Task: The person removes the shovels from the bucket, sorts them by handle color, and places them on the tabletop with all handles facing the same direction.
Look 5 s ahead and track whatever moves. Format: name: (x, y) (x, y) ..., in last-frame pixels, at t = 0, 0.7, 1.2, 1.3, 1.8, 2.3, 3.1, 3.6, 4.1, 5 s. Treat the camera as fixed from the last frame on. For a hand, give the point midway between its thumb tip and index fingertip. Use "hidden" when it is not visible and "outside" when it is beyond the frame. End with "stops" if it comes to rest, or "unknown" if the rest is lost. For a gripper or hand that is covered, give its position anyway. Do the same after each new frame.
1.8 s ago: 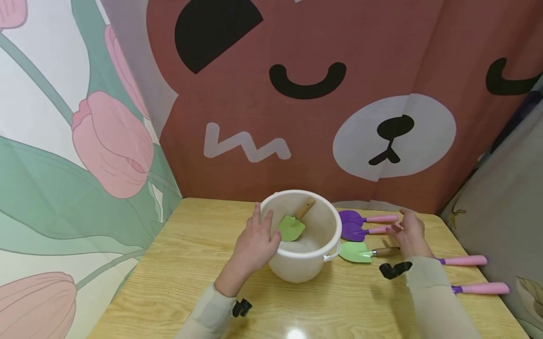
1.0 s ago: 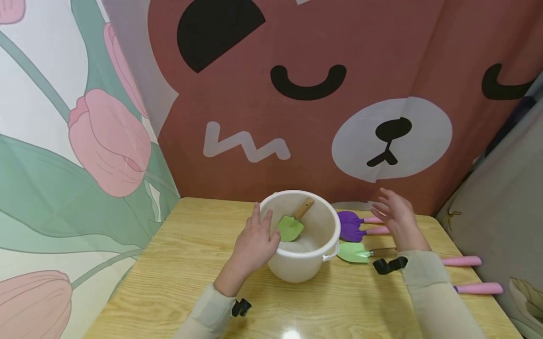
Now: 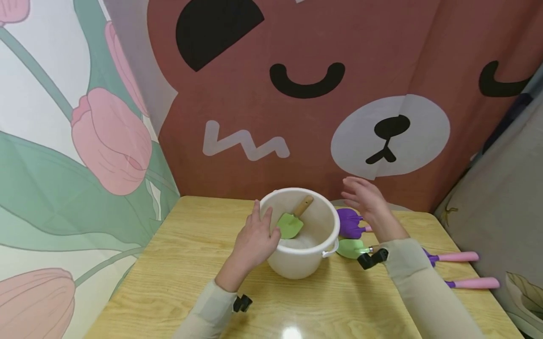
green shovel with wooden handle: (294, 218) (294, 218) (294, 218) (294, 218) (295, 218) (296, 216) (303, 207) (300, 206) (298, 201) (308, 195)
right hand: (348, 180) (329, 186) (319, 193) (317, 195) (310, 201) (307, 199) (306, 184) (310, 177) (315, 173) (335, 170)

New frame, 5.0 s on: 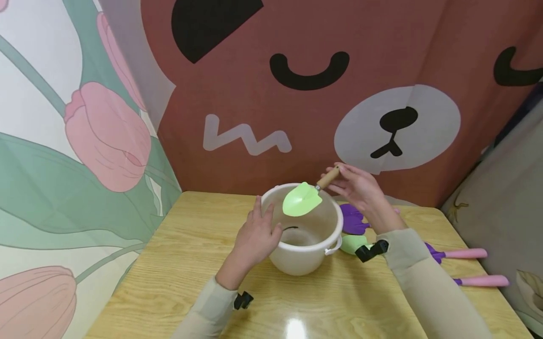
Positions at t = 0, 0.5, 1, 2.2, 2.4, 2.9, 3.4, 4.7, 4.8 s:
green shovel with wooden handle: (311, 192) (326, 193) (338, 197) (365, 217) (370, 220) (379, 233) (380, 248) (376, 267) (375, 268)
right hand: (339, 165) (358, 168) (375, 175) (407, 200) (411, 205) (418, 220) (423, 239) (415, 256) (414, 257)

